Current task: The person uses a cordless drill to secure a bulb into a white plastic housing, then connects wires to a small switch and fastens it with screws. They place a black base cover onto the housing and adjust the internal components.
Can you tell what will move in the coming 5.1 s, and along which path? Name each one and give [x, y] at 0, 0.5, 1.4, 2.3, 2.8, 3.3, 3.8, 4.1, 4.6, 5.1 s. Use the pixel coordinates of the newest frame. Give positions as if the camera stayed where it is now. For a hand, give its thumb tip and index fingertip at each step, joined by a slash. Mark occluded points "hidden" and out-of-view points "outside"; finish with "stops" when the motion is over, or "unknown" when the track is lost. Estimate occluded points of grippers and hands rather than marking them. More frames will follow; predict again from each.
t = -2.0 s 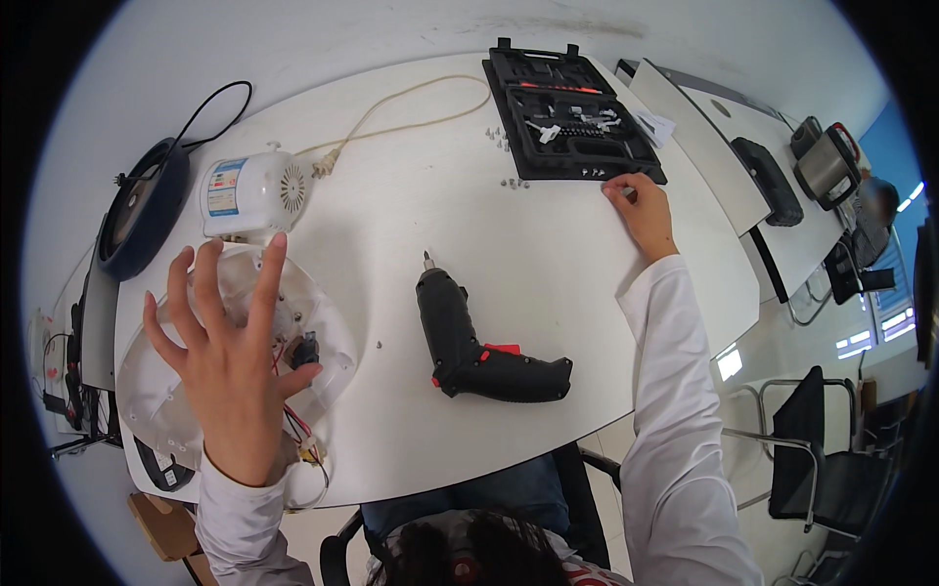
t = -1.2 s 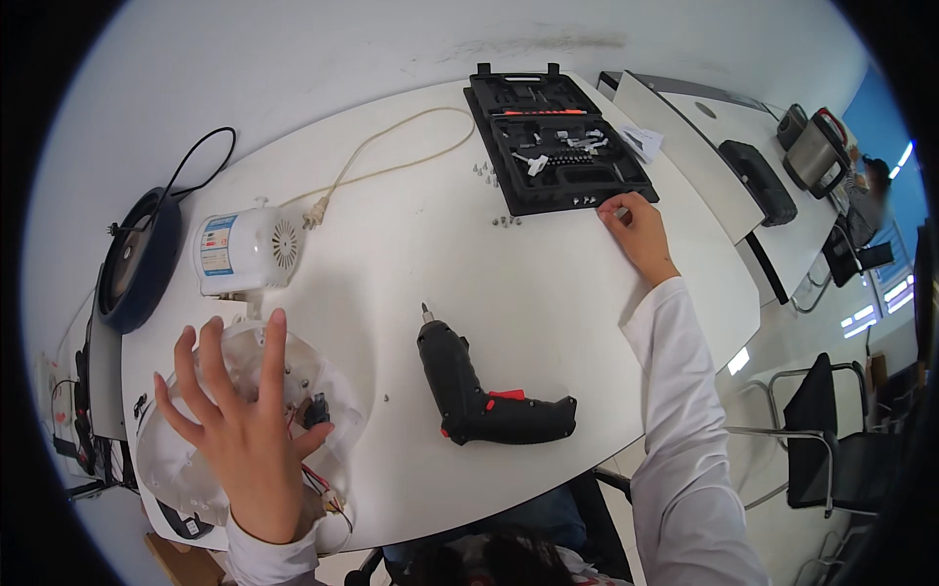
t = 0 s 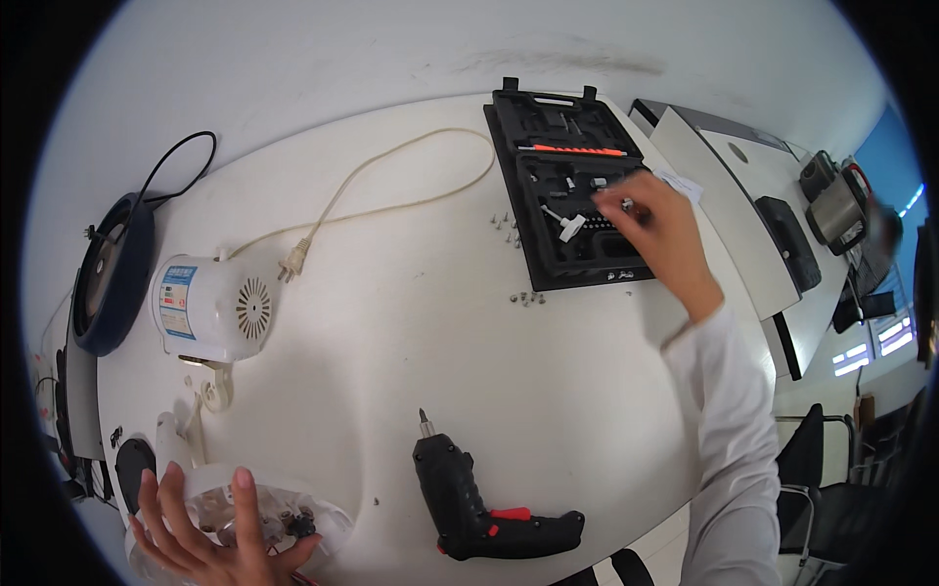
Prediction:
small silver screw: hidden hidden hidden hidden hidden hidden hidden [546, 162] [584, 323] [579, 323]
right hand: [606, 209]/[605, 202] [547, 176]/[544, 176] [545, 176]/[546, 172] [549, 177]/[547, 176] [546, 173]/[549, 170] [550, 174]/[551, 169] [548, 179]/[550, 172] [556, 165]/[558, 161] [589, 322]/[593, 315] [590, 329]/[586, 319]

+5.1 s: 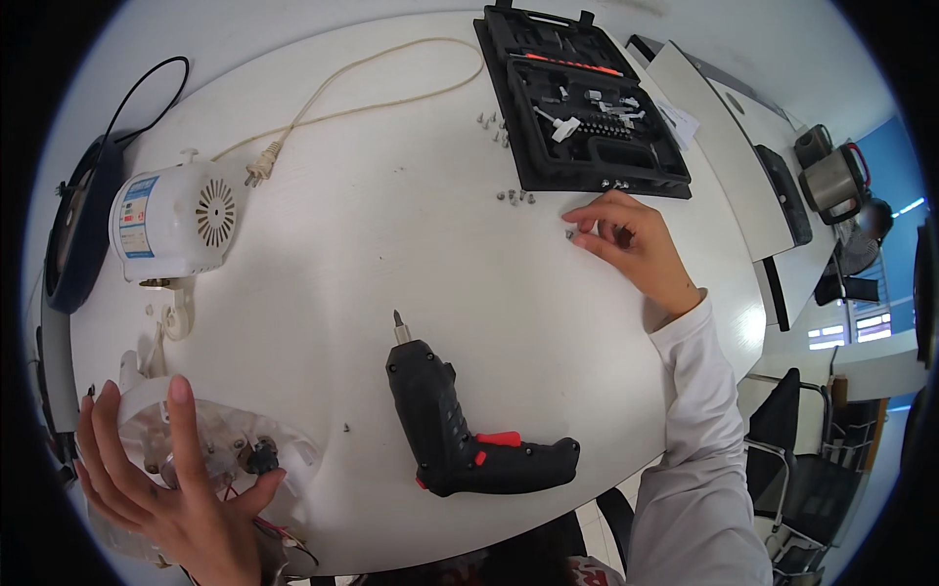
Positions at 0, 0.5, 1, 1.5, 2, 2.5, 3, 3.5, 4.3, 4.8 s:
small silver screw: [569, 233] [580, 238] [280, 458] [271, 417] stops
left hand: [290, 483]/[171, 375] [288, 463]/[193, 361] [253, 441]/[192, 376] [265, 454]/[188, 372] [256, 447]/[185, 366] [265, 446]/[189, 369] [246, 428]/[172, 367] [269, 457]/[189, 373] [247, 440]/[179, 370] [255, 433]/[180, 360]
right hand: [581, 240]/[577, 228] [587, 246]/[588, 236] [297, 471]/[290, 454] [285, 425]/[288, 412] [279, 429]/[282, 418] [278, 428]/[287, 416] [278, 424]/[292, 411] [287, 427]/[285, 417] [278, 428]/[285, 420] [279, 427]/[281, 420]

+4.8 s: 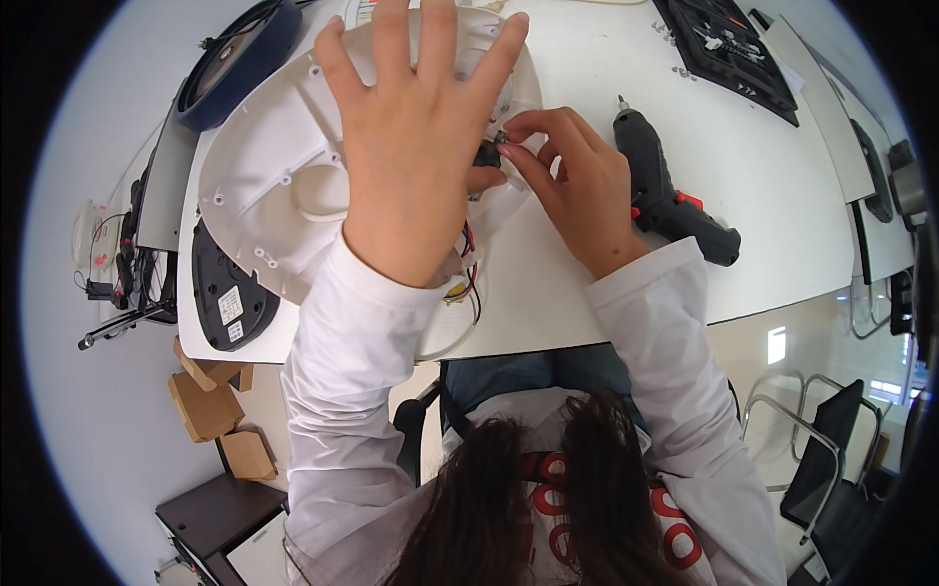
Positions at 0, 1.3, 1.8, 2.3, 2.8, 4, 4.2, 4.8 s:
small silver screw: [502, 138] [500, 139] [499, 139] [499, 138] [581, 158] hidden hidden hidden
left hand: [480, 151]/[506, 22] [476, 167]/[538, 25] [475, 166]/[535, 25] unknown
right hand: [508, 150]/[518, 139] [506, 155]/[521, 145] [508, 154]/[518, 145] [508, 151]/[518, 144] [602, 166]/[619, 151] [697, 27]/[697, 25] [688, 22]/[688, 19] [683, 20]/[682, 16]

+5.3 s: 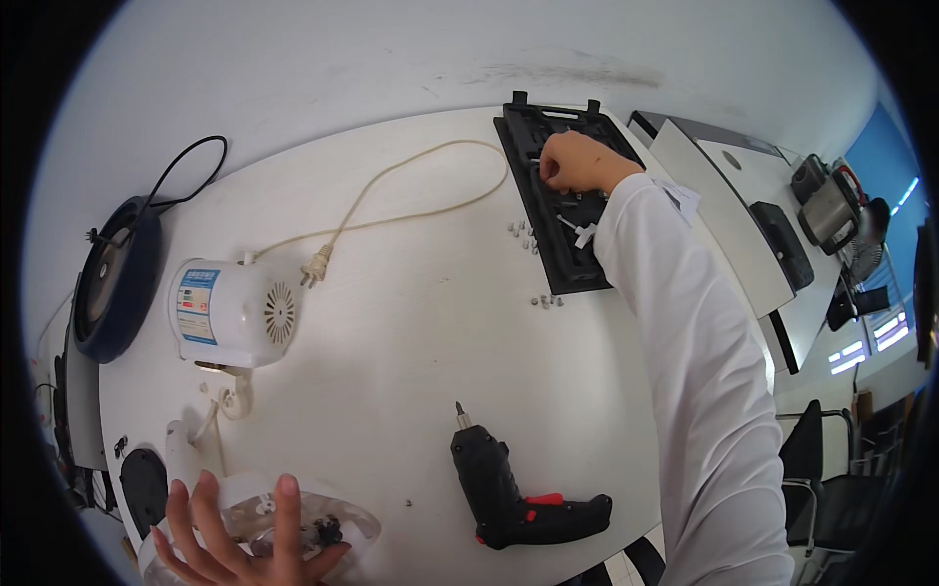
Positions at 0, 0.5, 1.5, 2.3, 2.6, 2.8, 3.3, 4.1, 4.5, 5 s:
small silver screw: hidden hidden [552, 173] [615, 307] [606, 297] [595, 288] [591, 279] hidden hidden hidden
left hand: [362, 549]/[280, 474] [352, 542]/[281, 475] [361, 544]/[284, 469] [349, 562]/[264, 467] [356, 560]/[264, 465] [356, 560]/[265, 466] [351, 553]/[263, 464] [348, 557]/[263, 466] [328, 544]/[281, 454] [333, 551]/[278, 457]
right hand: [557, 184]/[553, 180] [553, 186]/[551, 182] [559, 173]/[562, 168] [621, 310]/[616, 299] [610, 300]/[601, 283] [602, 295]/[597, 278] [598, 283]/[602, 280] [590, 286]/[593, 285] stops

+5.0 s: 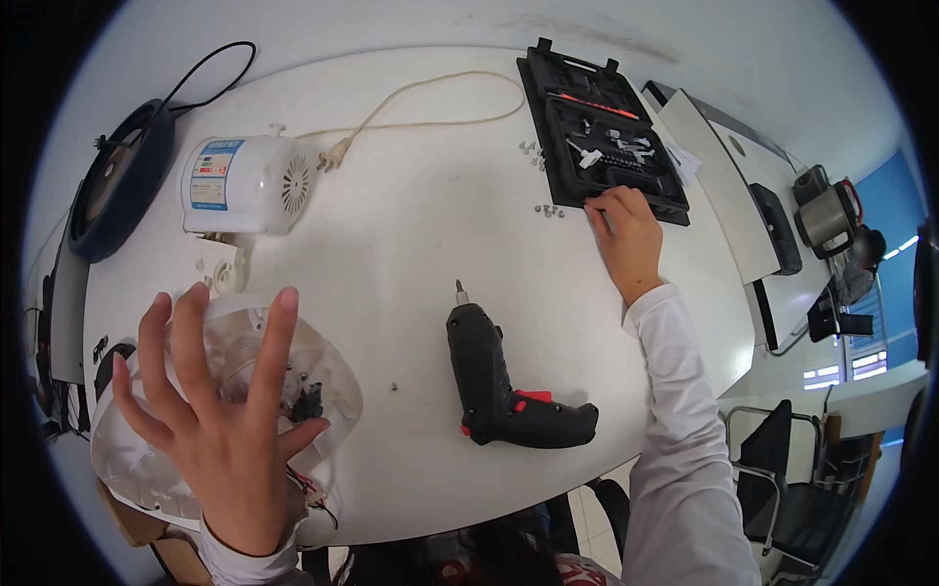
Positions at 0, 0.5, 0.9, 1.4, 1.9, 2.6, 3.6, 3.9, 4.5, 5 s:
small silver screw: hidden hidden [673, 209] [595, 270] [396, 404] [317, 373] [311, 365] stops
left hand: [308, 435]/[274, 297] [303, 426]/[271, 297] [306, 423]/[272, 293] [296, 410]/[298, 291] [294, 381]/[282, 283] [271, 352]/[266, 274] [277, 360]/[258, 276] [288, 365]/[267, 274] [283, 356]/[265, 269] [289, 397]/[247, 278]
right hand: [592, 207]/[594, 205] [603, 207]/[601, 199] [671, 219]/[672, 210] [640, 217]/[643, 212] [413, 414]/[410, 391] [333, 382]/[332, 371] [322, 374]/[324, 363] stops

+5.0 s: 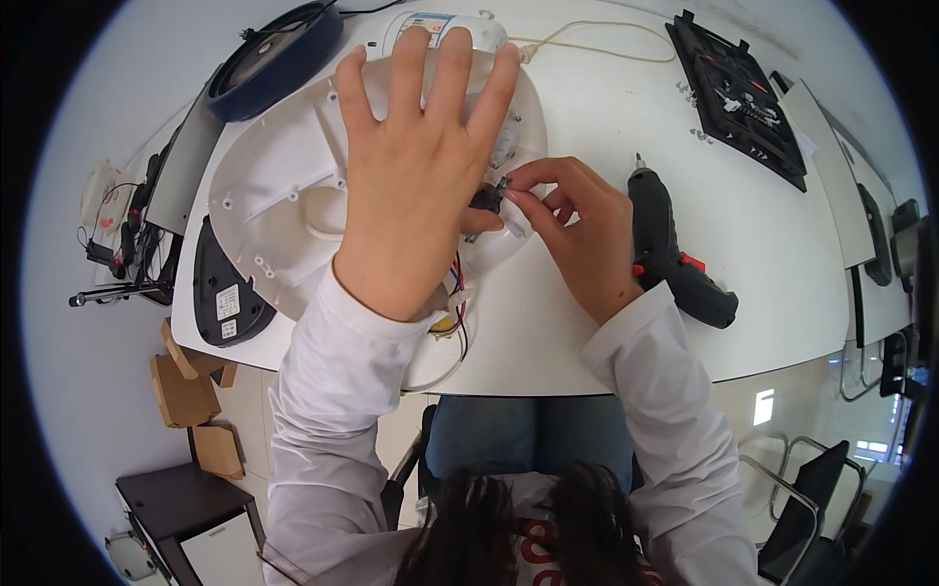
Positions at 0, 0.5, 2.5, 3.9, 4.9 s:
small silver screw: [503, 185] [545, 174] hidden [533, 211] [512, 181]
right hand: [512, 195]/[522, 184] [550, 187]/[556, 172] [547, 239]/[527, 217] [540, 221]/[550, 207] [518, 192]/[523, 183]

